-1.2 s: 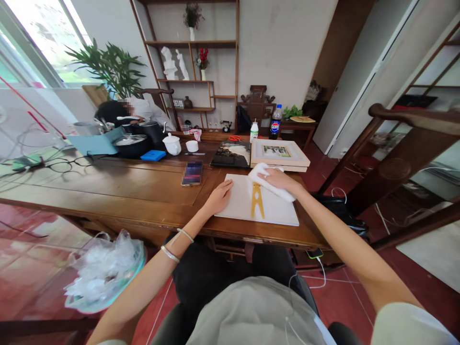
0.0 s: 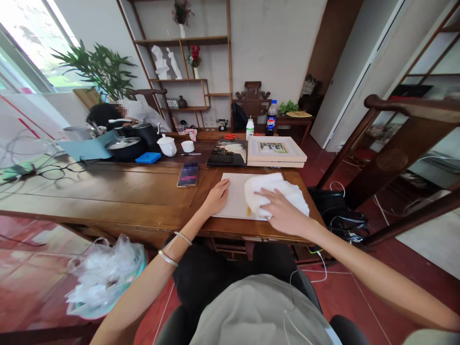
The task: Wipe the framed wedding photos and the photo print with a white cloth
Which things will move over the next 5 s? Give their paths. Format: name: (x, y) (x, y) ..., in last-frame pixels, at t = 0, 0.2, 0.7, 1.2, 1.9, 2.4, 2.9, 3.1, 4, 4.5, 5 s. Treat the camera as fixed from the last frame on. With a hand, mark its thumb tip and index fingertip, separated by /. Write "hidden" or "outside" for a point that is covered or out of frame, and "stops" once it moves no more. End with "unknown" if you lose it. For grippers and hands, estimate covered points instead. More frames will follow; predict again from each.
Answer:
white cloth: (275, 196) (273, 205) (270, 188) (272, 196) (270, 200) (267, 187) (263, 184) (256, 184) (252, 205) (246, 178) (278, 182)
right hand: (272, 216)/(258, 213) (275, 229)/(261, 228) (264, 204)/(252, 199) (260, 201)/(259, 195) (279, 224)/(265, 222) (265, 203)/(251, 196) (255, 199)/(243, 190) (242, 203)/(236, 195) (239, 231)/(231, 220) (239, 175)/(235, 176) (271, 179)/(266, 177)

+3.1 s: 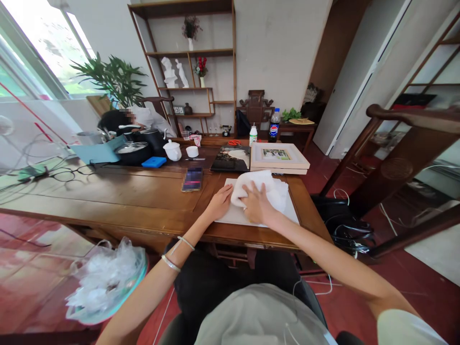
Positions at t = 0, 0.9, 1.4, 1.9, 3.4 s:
white cloth: (259, 191) (255, 212) (249, 184) (281, 189) (285, 197)
right hand: (245, 209)/(238, 201) (241, 238)/(234, 226) (242, 181)/(238, 182) (274, 185)/(269, 183) (268, 205)/(270, 203)

